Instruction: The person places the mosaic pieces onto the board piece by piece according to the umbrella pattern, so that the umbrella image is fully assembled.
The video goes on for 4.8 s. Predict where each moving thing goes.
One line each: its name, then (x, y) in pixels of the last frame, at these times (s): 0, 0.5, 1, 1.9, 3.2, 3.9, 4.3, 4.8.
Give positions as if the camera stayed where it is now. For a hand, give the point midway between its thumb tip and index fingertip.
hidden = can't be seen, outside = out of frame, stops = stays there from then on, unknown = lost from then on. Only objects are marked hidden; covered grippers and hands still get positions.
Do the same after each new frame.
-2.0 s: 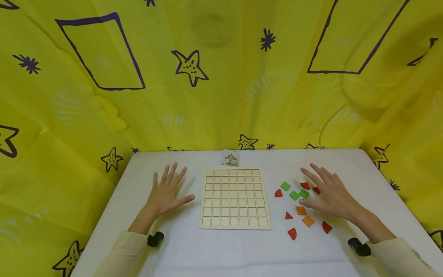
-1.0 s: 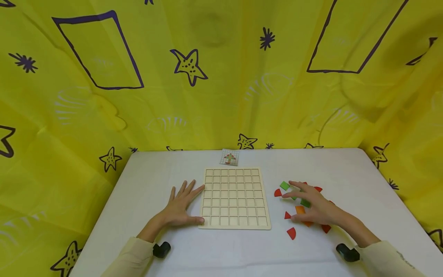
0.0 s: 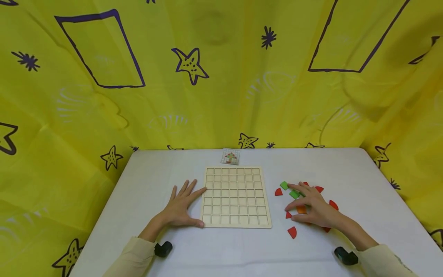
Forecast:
small red triangle tile: (288, 215) (289, 215) (288, 205) (264, 182) (234, 176) stops
right hand: (292, 216) (293, 217) (293, 208) (270, 185) (237, 178) stops

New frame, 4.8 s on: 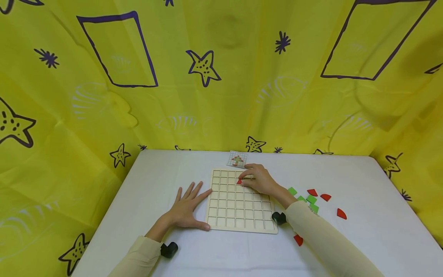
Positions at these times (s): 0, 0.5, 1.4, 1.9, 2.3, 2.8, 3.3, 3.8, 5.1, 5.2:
right hand: (244, 182) (244, 182) (244, 183) (244, 182) (253, 178) (275, 181) (303, 180) (330, 192) (344, 215) (344, 214)

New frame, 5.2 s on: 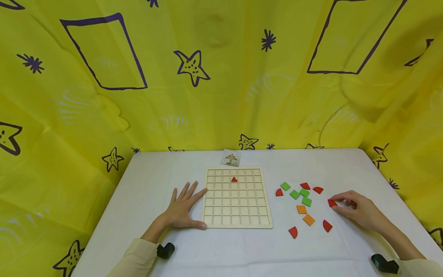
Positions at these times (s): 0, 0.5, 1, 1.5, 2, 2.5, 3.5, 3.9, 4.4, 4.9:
red quarter-circle tile: (332, 203) (330, 198) (312, 185) (287, 178) (267, 175) (249, 180) (241, 185) stops
right hand: (336, 206) (333, 202) (317, 189) (291, 181) (271, 177) (252, 182) (244, 187) (244, 187) (259, 183) (296, 183)

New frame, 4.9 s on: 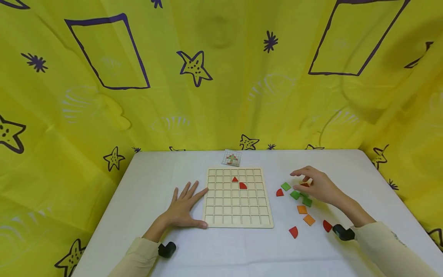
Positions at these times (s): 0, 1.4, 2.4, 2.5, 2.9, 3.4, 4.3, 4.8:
red quarter-circle tile: hidden (318, 190) (317, 188) (316, 187) (304, 182) (282, 182) (256, 190) (252, 192)
right hand: (297, 183) (322, 192) (321, 191) (319, 190) (308, 185) (287, 185) (257, 192) (254, 194)

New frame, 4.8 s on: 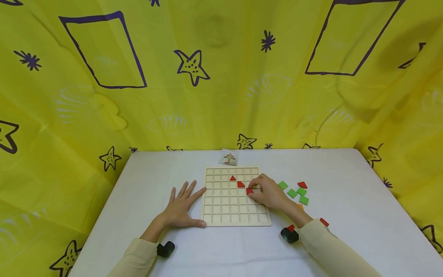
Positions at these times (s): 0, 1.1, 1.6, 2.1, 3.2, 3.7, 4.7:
green square tile: (283, 185) (283, 185) (283, 185) (283, 185) (282, 186) (282, 185) (269, 177)
right hand: (252, 193) (252, 193) (263, 186) (277, 186) (287, 186) (287, 186) (275, 180)

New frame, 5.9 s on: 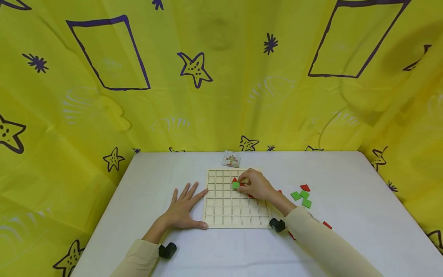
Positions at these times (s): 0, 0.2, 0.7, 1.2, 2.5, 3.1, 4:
right hand: (240, 187) (240, 187) (240, 188) (240, 188) (239, 187) (254, 187) (303, 194)

